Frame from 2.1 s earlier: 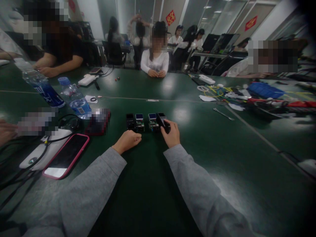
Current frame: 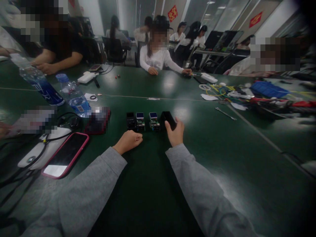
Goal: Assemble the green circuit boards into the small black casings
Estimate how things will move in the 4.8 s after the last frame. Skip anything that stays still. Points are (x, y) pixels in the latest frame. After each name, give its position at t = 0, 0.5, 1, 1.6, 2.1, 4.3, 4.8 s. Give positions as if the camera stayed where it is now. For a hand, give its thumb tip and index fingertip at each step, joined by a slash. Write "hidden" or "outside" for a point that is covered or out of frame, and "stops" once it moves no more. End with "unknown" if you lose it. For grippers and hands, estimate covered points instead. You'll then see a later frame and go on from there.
small black casing: (168, 121) (228, 154) (248, 161) (286, 174) (286, 174) hidden hidden
right hand: (168, 122)/(175, 117) (227, 164)/(231, 154) (244, 152)/(266, 140) (155, 124)/(156, 115) (156, 123)/(160, 116) unknown

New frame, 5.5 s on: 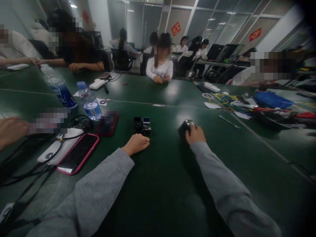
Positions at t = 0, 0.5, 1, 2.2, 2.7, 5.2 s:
small black casing: (185, 130) (163, 123) stops
green circuit board with screen: (187, 124) (165, 119) stops
green circuit board with screen: (146, 125) (146, 125) (149, 126) (152, 127) (153, 128) (289, 187)
left hand: (148, 142)/(144, 146) (147, 142)/(144, 146) (147, 142)/(146, 145) (147, 142)/(145, 146) (147, 142)/(145, 146) (137, 134)/(135, 140)
right hand: (188, 131)/(192, 123) (165, 124)/(170, 117) (149, 135)/(148, 131) (155, 134)/(153, 123) (153, 132)/(153, 126) (274, 180)/(296, 169)

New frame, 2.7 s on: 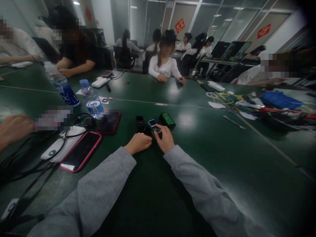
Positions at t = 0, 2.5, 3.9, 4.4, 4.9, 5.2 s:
green circuit board with screen: (155, 127) (297, 191) (308, 217) (308, 217) hidden hidden
small black casing: (140, 123) (140, 123) hidden hidden (279, 174) (177, 153)
left hand: (149, 142)/(147, 146) (139, 133)/(137, 139) (128, 127)/(124, 132) (128, 129)/(124, 134) stops
right hand: (156, 132)/(156, 125) (281, 183)/(305, 172) unknown

